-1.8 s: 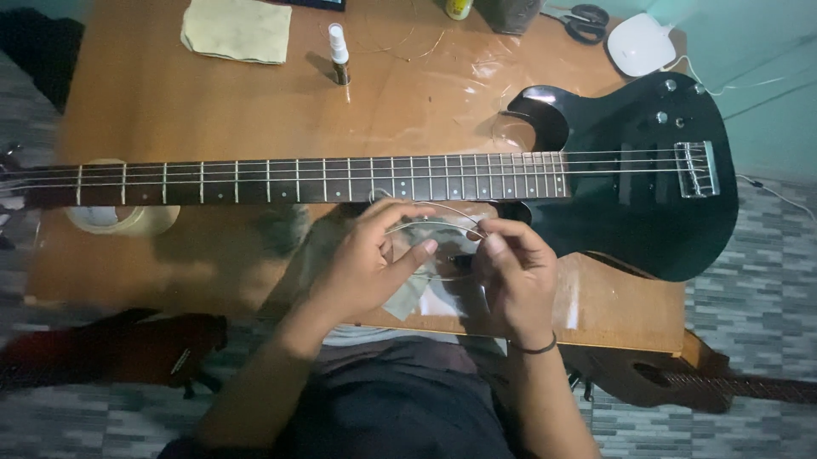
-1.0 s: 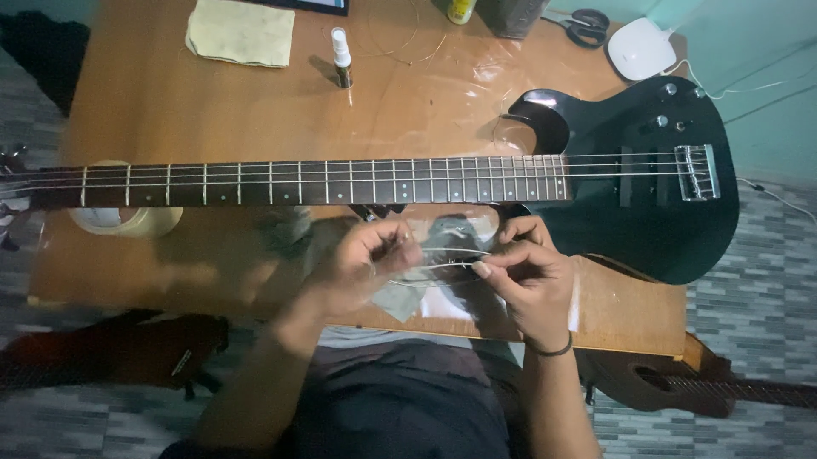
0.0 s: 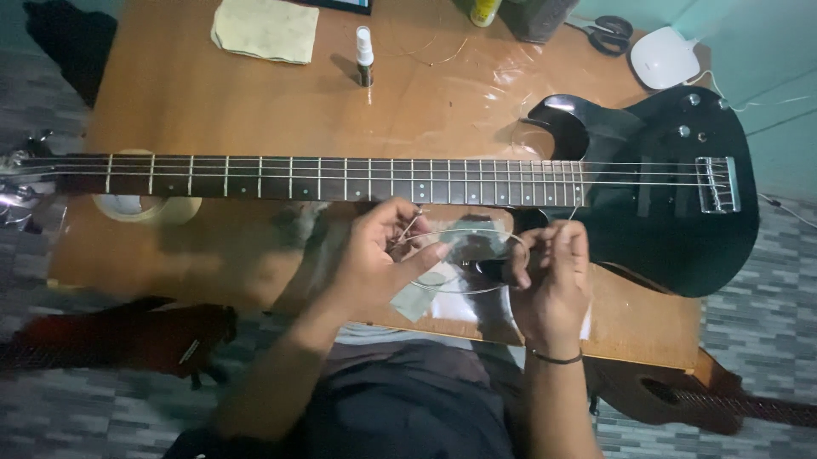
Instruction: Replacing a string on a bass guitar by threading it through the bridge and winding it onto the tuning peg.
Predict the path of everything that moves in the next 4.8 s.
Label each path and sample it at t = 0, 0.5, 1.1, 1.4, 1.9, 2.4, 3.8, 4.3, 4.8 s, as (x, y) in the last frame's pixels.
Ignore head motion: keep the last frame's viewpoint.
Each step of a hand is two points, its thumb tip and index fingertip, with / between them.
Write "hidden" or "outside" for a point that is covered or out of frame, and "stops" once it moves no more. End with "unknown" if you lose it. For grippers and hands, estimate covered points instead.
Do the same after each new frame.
loose silver bass string: (479, 232) (490, 227) (515, 202) (496, 238) (494, 212) (452, 184) (537, 257) (485, 256) (450, 251)
left hand: (444, 252)/(424, 233) (425, 232)/(452, 224) (332, 213)/(432, 220) (336, 226)/(391, 257) (409, 222)/(431, 275) (366, 239)/(371, 295) (424, 334)/(427, 324) (431, 381)/(439, 338) (356, 262)/(408, 293)
right hand: (567, 230)/(548, 236) (577, 233)/(559, 232) (645, 257)/(623, 248) (626, 282)/(602, 274) (608, 264)/(591, 257) (581, 249)/(566, 247) (624, 244)/(605, 242) (566, 242)/(548, 243) (541, 261)/(527, 262)

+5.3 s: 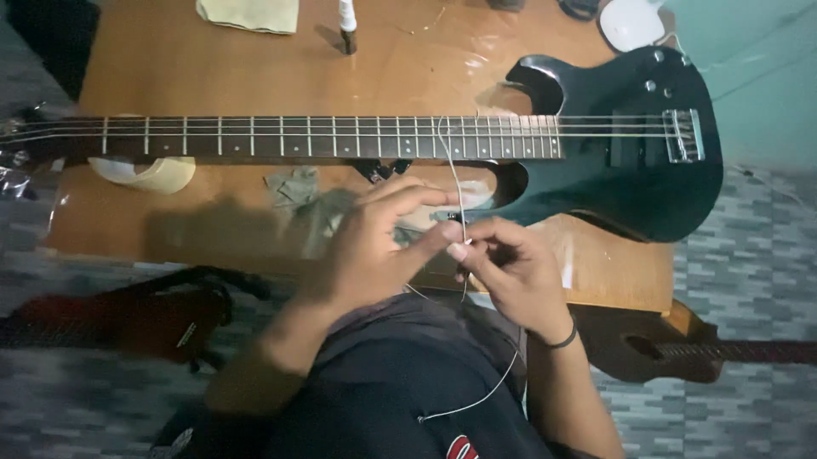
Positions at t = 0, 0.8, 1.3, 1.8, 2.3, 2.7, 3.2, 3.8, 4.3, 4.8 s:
loose silver bass string: (428, 300) (524, 277) (615, 264) (642, 281) (706, 284) (708, 282) (671, 273) stops
left hand: (461, 227)/(458, 207) (533, 243)/(505, 269) (636, 271)/(597, 279) (670, 308)/(632, 325) (688, 322)/(655, 324) (678, 320)/(646, 318) (646, 305)/(619, 303) (640, 304)/(615, 302) stops
right hand: (450, 251)/(451, 236) (553, 209)/(565, 203) (705, 191)/(712, 188) (760, 128)/(767, 135) (721, 130)/(727, 131) (720, 131)/(729, 131) (722, 133)/(734, 141) stops

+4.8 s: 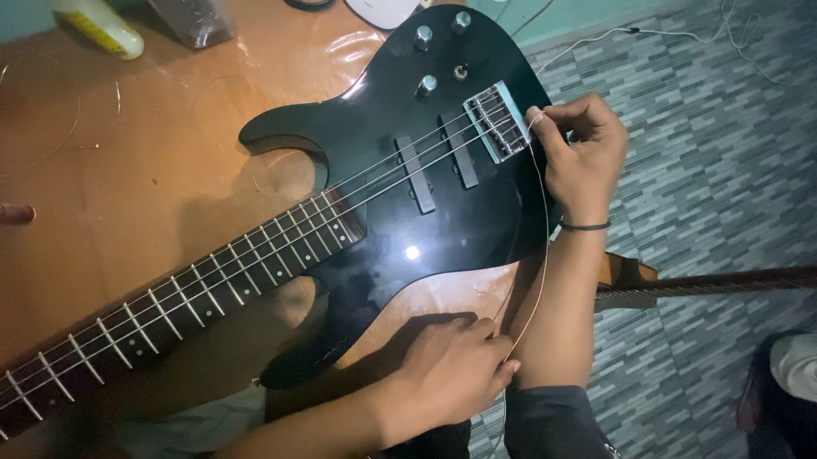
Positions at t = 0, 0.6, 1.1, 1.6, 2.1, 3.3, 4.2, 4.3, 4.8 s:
loose silver bass string: (531, 316) (530, 315) (530, 312) (532, 315) (520, 285) (472, 212) (492, 234) (477, 191) (558, 188)
left hand: (514, 365)/(495, 359) (513, 364)/(494, 359) (508, 360)/(492, 350) (512, 362)/(494, 353) (511, 332)/(490, 309) (514, 119)/(512, 119) (510, 115)/(500, 129) (507, 114)/(496, 127) (477, 107)/(473, 121)
right hand: (533, 110)/(552, 120) (530, 112)/(544, 122) (518, 121)/(533, 88) (534, 111)/(530, 110) (538, 116)/(547, 93) (530, 117)/(530, 119) (568, 95)/(584, 97) (556, 92)/(583, 80) (588, 86)/(594, 89)

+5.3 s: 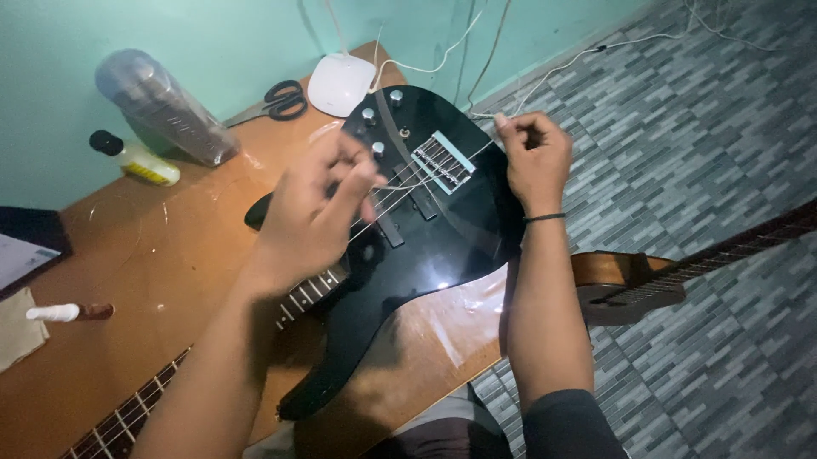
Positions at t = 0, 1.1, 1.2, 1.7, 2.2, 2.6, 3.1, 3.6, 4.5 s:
loose silver bass string: (447, 214) (409, 219) (396, 252) (432, 204) (459, 156) (414, 249) (395, 269) (324, 193) (422, 90)
left hand: (366, 164)/(375, 180) (187, 343)/(217, 329) (227, 297)/(244, 270) (419, 242)/(388, 229) (408, 238)/(404, 244) (367, 335)/(363, 345) outside (421, 224)/(415, 229) (431, 184)/(416, 193)
right hand: (502, 116)/(505, 125) (525, 126)/(517, 110) (518, 128)/(518, 102) (508, 85)/(507, 69) outside (537, 98)/(533, 98) (524, 99)/(503, 113) (462, 143)/(474, 132) (492, 115)/(508, 88)

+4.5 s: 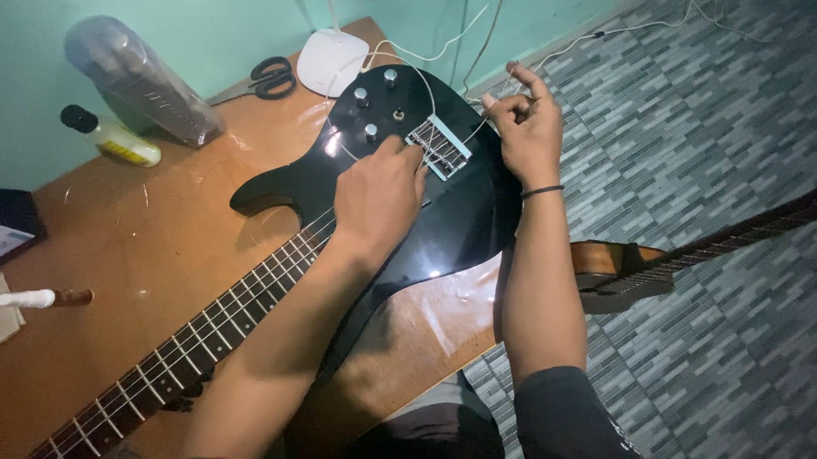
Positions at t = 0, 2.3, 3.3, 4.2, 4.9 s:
loose silver bass string: (415, 70) (269, 229) (65, 430) outside outside
left hand: (422, 170)/(407, 179) (298, 382)/(290, 394) outside outside outside
right hand: (487, 99)/(504, 70) (401, 173)/(397, 140) unknown

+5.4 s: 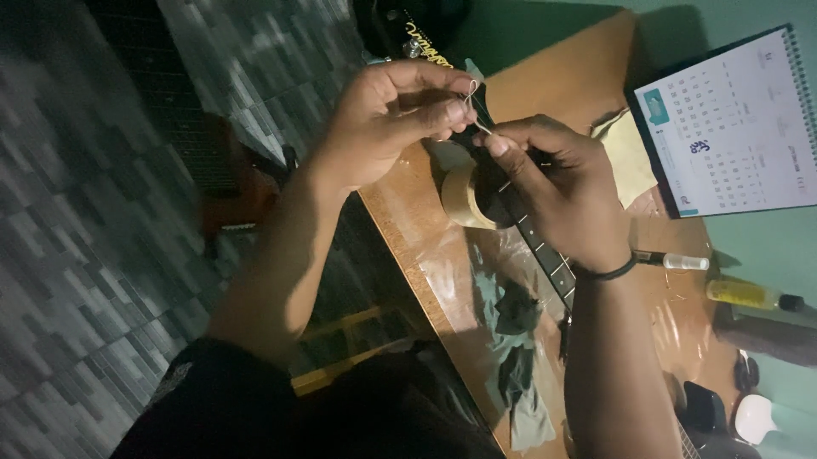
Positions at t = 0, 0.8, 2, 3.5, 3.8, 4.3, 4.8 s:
loose silver bass string: (562, 283) (534, 206) (536, 212) (490, 133) (488, 129) (504, 120) (471, 102)
left hand: (459, 113)/(469, 87) (416, 81)/(435, 64) (460, 101)/(456, 94) (464, 99)/(464, 88) (469, 93)/(469, 84) (470, 110)/(472, 98) (464, 110)/(465, 99)
right hand: (495, 143)/(485, 137) (458, 71)/(452, 69) (482, 81)/(476, 86) (485, 93)/(477, 101) (491, 89)/(482, 97) (491, 113)/(485, 106) (481, 102)/(483, 121)

